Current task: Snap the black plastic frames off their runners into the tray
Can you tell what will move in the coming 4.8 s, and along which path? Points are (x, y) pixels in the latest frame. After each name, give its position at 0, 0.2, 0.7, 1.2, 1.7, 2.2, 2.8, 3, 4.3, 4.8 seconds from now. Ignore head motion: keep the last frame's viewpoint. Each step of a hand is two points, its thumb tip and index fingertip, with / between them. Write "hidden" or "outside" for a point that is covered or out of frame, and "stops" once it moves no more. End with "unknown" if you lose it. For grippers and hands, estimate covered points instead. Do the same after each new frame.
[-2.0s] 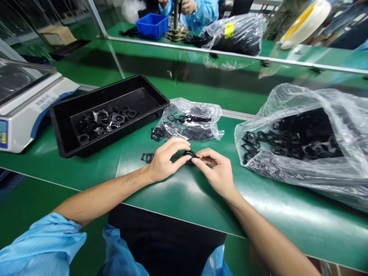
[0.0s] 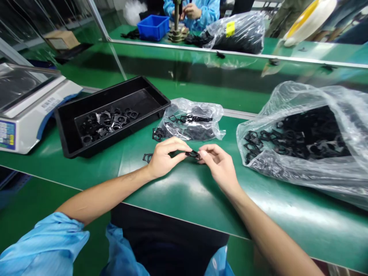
right hand: (197, 151)/(199, 153) (194, 157)/(196, 155) (197, 156)/(198, 155) (196, 156)/(197, 156) (196, 155)/(198, 154) (195, 156)/(199, 154) (194, 156)/(199, 155) (194, 158)/(199, 155) (195, 156)/(200, 155) (192, 157)/(197, 157)

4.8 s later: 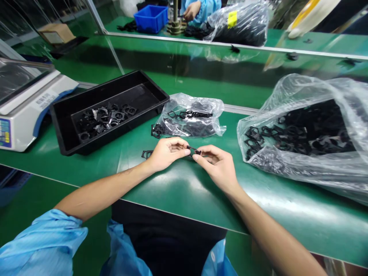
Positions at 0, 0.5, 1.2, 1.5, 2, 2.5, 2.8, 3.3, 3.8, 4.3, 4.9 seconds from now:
black plastic frame: (193, 153) (195, 155) (191, 160) (192, 160) (194, 156) (194, 155) (194, 155) stops
left hand: (194, 151)/(188, 149) (194, 157)/(190, 154) (189, 162)/(191, 159) (189, 165)/(190, 159) (191, 160)/(191, 154) (192, 156)/(190, 152) (192, 155)/(191, 151) (192, 156)/(191, 150) (193, 155)/(191, 149) (193, 153)/(190, 149) (193, 151)/(188, 148)

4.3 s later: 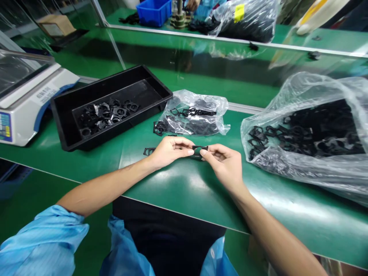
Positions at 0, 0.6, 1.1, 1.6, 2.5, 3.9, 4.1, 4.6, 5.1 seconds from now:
left hand: (197, 152)/(193, 148) (197, 150)/(192, 147) (197, 149)/(191, 147) (195, 153)/(198, 147) (196, 150)/(190, 145) (196, 153)/(193, 149) (196, 154)/(194, 149) (195, 160)/(194, 156) (197, 153)/(194, 150)
right hand: (198, 149)/(205, 155) (198, 149)/(203, 152) (198, 151)/(202, 152) (196, 151)/(198, 151) (197, 151)/(197, 154) (198, 150)/(198, 156) stops

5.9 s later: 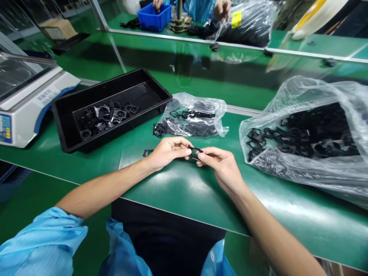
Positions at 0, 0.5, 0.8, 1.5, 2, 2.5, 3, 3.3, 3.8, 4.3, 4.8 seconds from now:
black plastic frame: (195, 153) (195, 155) (195, 154) (193, 155) (192, 145) (99, 116) hidden hidden hidden hidden hidden
thin black plastic frame: hidden hidden hidden hidden hidden (164, 154) (164, 156) (189, 157) (203, 160) (206, 157) (204, 151)
black plastic frame plate: hidden hidden hidden hidden hidden (209, 152) (199, 159) (200, 161) (205, 163) (207, 159) (205, 153)
left hand: (194, 151)/(191, 149) (196, 153)/(191, 150) (194, 152)/(192, 149) (189, 153)/(191, 153) (186, 139)/(189, 138) (104, 117)/(106, 110) (158, 156)/(161, 156) (192, 156)/(192, 153) (201, 159)/(203, 162) (200, 155)/(200, 157) (197, 149)/(198, 150)
right hand: (196, 154)/(199, 154) (196, 153)/(202, 153) (196, 153)/(201, 153) (193, 161)/(194, 150) (196, 152)/(200, 150) (203, 151)/(200, 150) (202, 156)/(200, 154) (205, 158)/(201, 154) (204, 156)/(203, 149) (210, 149)/(207, 148) (204, 151)/(206, 151)

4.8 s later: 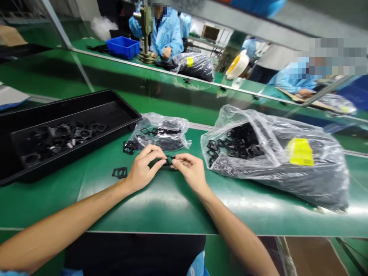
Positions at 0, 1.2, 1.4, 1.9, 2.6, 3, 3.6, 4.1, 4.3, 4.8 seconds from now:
left hand: (164, 160)/(165, 161) (163, 158)/(162, 159) (164, 159)/(164, 160) (164, 159)/(165, 159) (164, 160)/(165, 160) (163, 160)/(161, 156) (162, 156)/(160, 155) (162, 158)/(162, 158) (161, 160)/(166, 161) (164, 156)/(164, 156)

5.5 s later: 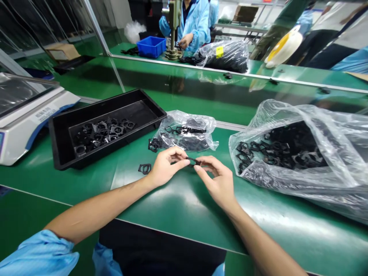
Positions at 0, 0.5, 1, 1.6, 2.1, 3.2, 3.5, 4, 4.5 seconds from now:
right hand: (195, 164)/(195, 163) (196, 163)/(198, 163) (196, 163)/(195, 161) (196, 160)/(196, 160) (193, 163)/(192, 164) (194, 161)/(198, 170) stops

